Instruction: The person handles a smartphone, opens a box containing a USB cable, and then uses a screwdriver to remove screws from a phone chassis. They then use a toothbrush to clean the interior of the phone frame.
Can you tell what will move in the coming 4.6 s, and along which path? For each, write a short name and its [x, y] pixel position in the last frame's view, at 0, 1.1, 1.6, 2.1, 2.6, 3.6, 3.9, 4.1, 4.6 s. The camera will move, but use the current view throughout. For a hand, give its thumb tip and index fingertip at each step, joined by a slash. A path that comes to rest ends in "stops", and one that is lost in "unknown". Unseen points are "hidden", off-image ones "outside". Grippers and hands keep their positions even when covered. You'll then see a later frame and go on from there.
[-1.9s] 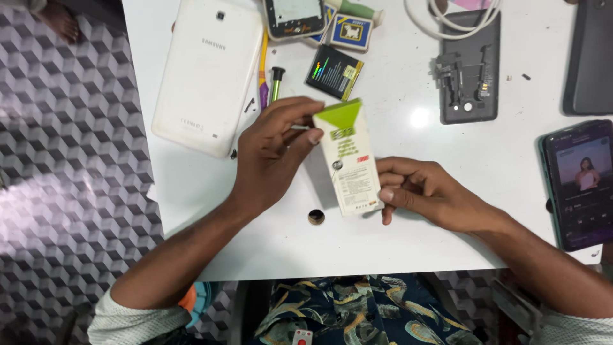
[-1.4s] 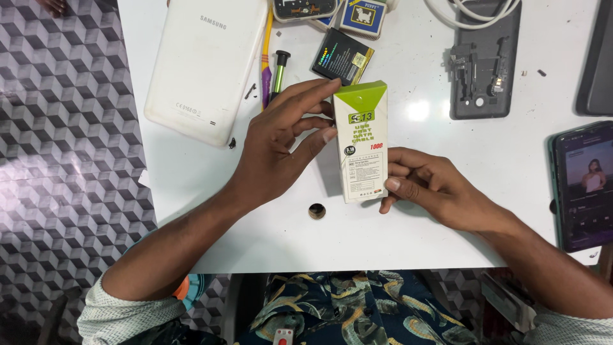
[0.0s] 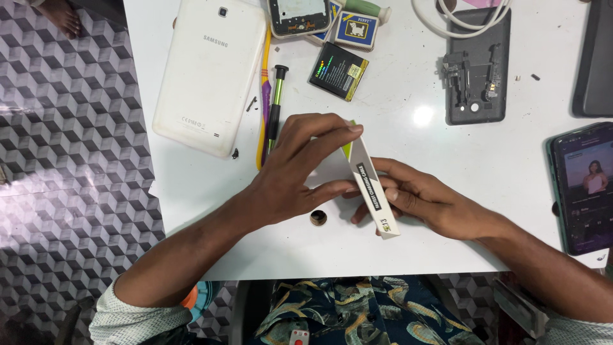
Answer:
white and green USB cable box: [370, 182] [382, 160] [402, 203] [405, 174] [405, 176] outside outside stops
black and green screwdriver: [275, 107] [275, 107] [275, 107] [275, 107] [275, 107] [275, 107] [275, 107] [289, 105] [249, 102]
left hand: [352, 190]/[357, 131] [348, 173]/[350, 140] [365, 222]/[372, 207] [367, 203]/[362, 111] [360, 191]/[359, 108] [272, 113]/[260, 92] [290, 117]/[274, 114] [299, 125]/[280, 112] [244, 123]/[245, 118]
right hand: [391, 194]/[362, 161] [384, 204]/[369, 159] [384, 214]/[372, 166] [427, 185]/[396, 121] [396, 207]/[432, 115] outside outside [411, 189]/[407, 152] [386, 210]/[368, 193]

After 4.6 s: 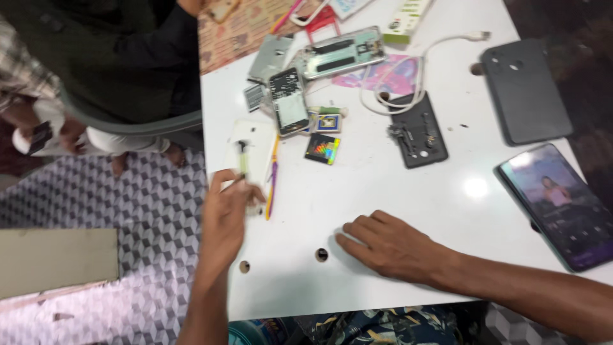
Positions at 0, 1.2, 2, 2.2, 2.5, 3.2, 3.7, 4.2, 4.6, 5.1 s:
black and green screwdriver: [243, 167] [249, 321] [267, 314] [270, 312] [269, 307] [268, 310] [262, 326] [253, 329] [230, 318] [295, 203]
black phone chassis with silver plate: [289, 101] [289, 101] [289, 101] [267, 106] [285, 84] [345, 91] [340, 105] stops
grey metal phone frame with pale rim: [252, 111] [252, 111] [252, 111] [252, 111] [252, 111] [252, 111] [268, 101] [255, 73] [322, 180] [340, 227]
left hand: [243, 182]/[246, 181] [265, 296]/[259, 290] [282, 295]/[271, 292] [282, 298]/[275, 295] [277, 295]/[278, 296] [275, 299]/[272, 297] [270, 307]/[266, 305] [264, 311]/[256, 307] [245, 300]/[246, 292] [316, 193]/[316, 185]
right hand: [360, 248]/[340, 233] [467, 121]/[478, 111] [313, 73]/[261, 94] [297, 85]/[255, 101] [327, 73]/[281, 57] [334, 88]/[300, 51] [305, 98]/[273, 74] [296, 89]/[279, 53] [366, 186]/[328, 145] [371, 235]/[332, 190]

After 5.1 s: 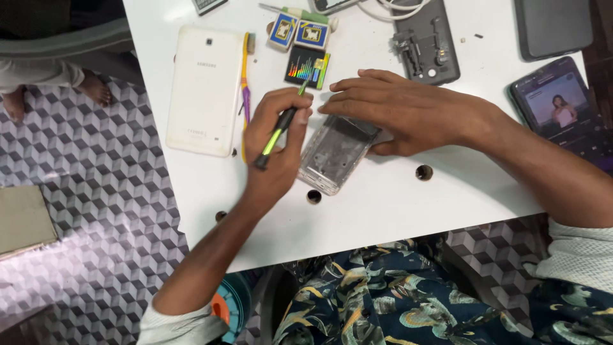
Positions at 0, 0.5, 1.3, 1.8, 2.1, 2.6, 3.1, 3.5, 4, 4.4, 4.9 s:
black and green screwdriver: [281, 127] [311, 144] [287, 125] [276, 124] [262, 138] [259, 140] [266, 139] [280, 129] [259, 129] [260, 105] [277, 107]
grey metal phone frame with pale rim: [338, 153] [344, 137] [331, 120] [330, 121] [330, 122] [332, 123] [332, 126] [333, 128] [356, 117] [356, 121] [354, 132]
left hand: [305, 110]/[306, 99] [342, 155]/[319, 117] [303, 115]/[291, 99] [291, 110]/[288, 95] [275, 115]/[275, 102] [273, 115]/[276, 103] [280, 118]/[270, 109] [298, 118]/[294, 102] [295, 122]/[286, 115] [285, 114]/[234, 74] [296, 126]/[254, 72]
right hand: [371, 158]/[324, 106] [370, 149]/[338, 98] [361, 134]/[362, 75] [363, 123]/[366, 79] [363, 128]/[371, 80] [363, 132]/[377, 79] [357, 154]/[371, 86] [357, 153]/[359, 88] [386, 111]/[379, 72] [366, 153]/[371, 78] [368, 184]/[345, 101]

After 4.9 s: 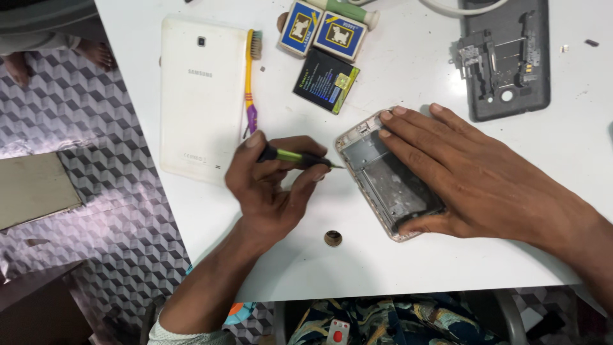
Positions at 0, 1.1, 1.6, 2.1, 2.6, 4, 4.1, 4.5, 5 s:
black and green screwdriver: [295, 157] [316, 163] [339, 180] [337, 188] [328, 191] [336, 182] [336, 182] [329, 178] [337, 177]
left hand: [319, 165]/[265, 131] [332, 172]/[302, 140] [344, 191]/[348, 183] [340, 206]/[330, 193] [337, 199]/[328, 164] [338, 197]/[335, 181] [347, 200]/[342, 191] [354, 183]/[329, 183] [355, 182]/[346, 173]

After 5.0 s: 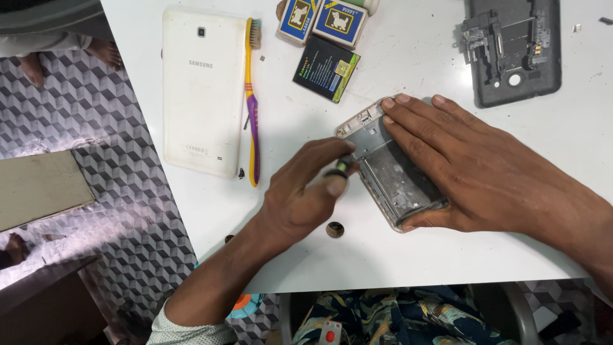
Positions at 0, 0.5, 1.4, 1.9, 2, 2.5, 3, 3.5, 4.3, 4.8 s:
black and green screwdriver: [342, 167] [270, 162] [268, 162] [271, 161] [273, 161] [269, 167] [291, 166] [328, 192] [316, 175] [308, 169]
grey metal phone frame with pale rim: [392, 165] [404, 167] [399, 157] [411, 162] [407, 163] [403, 133] [409, 124] [407, 119] stops
left hand: [360, 172]/[351, 161] [310, 152]/[235, 179] [305, 152]/[226, 177] [306, 147]/[240, 165] [308, 148]/[239, 167] [308, 152]/[230, 186] [326, 159]/[257, 165] [348, 179]/[340, 157] [340, 170]/[329, 138] [328, 161]/[313, 130]
right hand: [408, 234]/[396, 124] [480, 128]/[502, 87] [403, 240]/[414, 216] [398, 240]/[388, 218] [403, 240]/[387, 222] [407, 219]/[384, 209] [409, 210]/[397, 184] [480, 147]/[495, 130] outside outside

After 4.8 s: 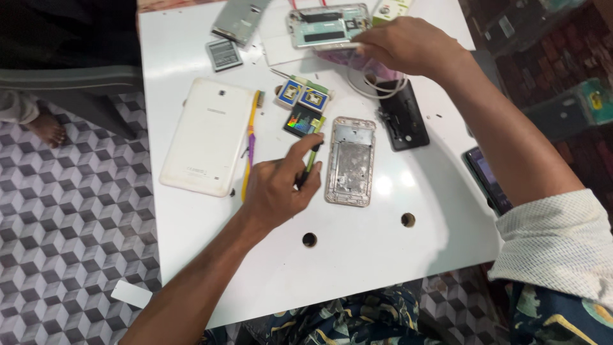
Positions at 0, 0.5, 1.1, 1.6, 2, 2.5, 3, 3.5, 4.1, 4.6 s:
black and green screwdriver: [307, 167] [288, 150] [316, 168] [246, 147] [205, 141] [191, 143] [202, 142] [221, 139] [265, 144] [265, 143]
black phone chassis with silver plate: [352, 51] [349, 107] [344, 188] [275, 147] [233, 126] [220, 124] [231, 126] [249, 128] [285, 141] [285, 135]
grey metal phone frame with pale rim: [351, 162] [351, 162] [351, 162] [346, 162] [344, 167] [349, 168] [353, 161] [351, 161] [360, 148] [363, 144]
left hand: [317, 166]/[317, 134] [296, 151]/[286, 120] [318, 178]/[329, 169] [263, 150]/[262, 134] [220, 139]/[214, 122] [207, 141]/[199, 121] [218, 141]/[214, 124] [238, 138]/[232, 124] [277, 151]/[273, 133] [279, 150]/[272, 130]

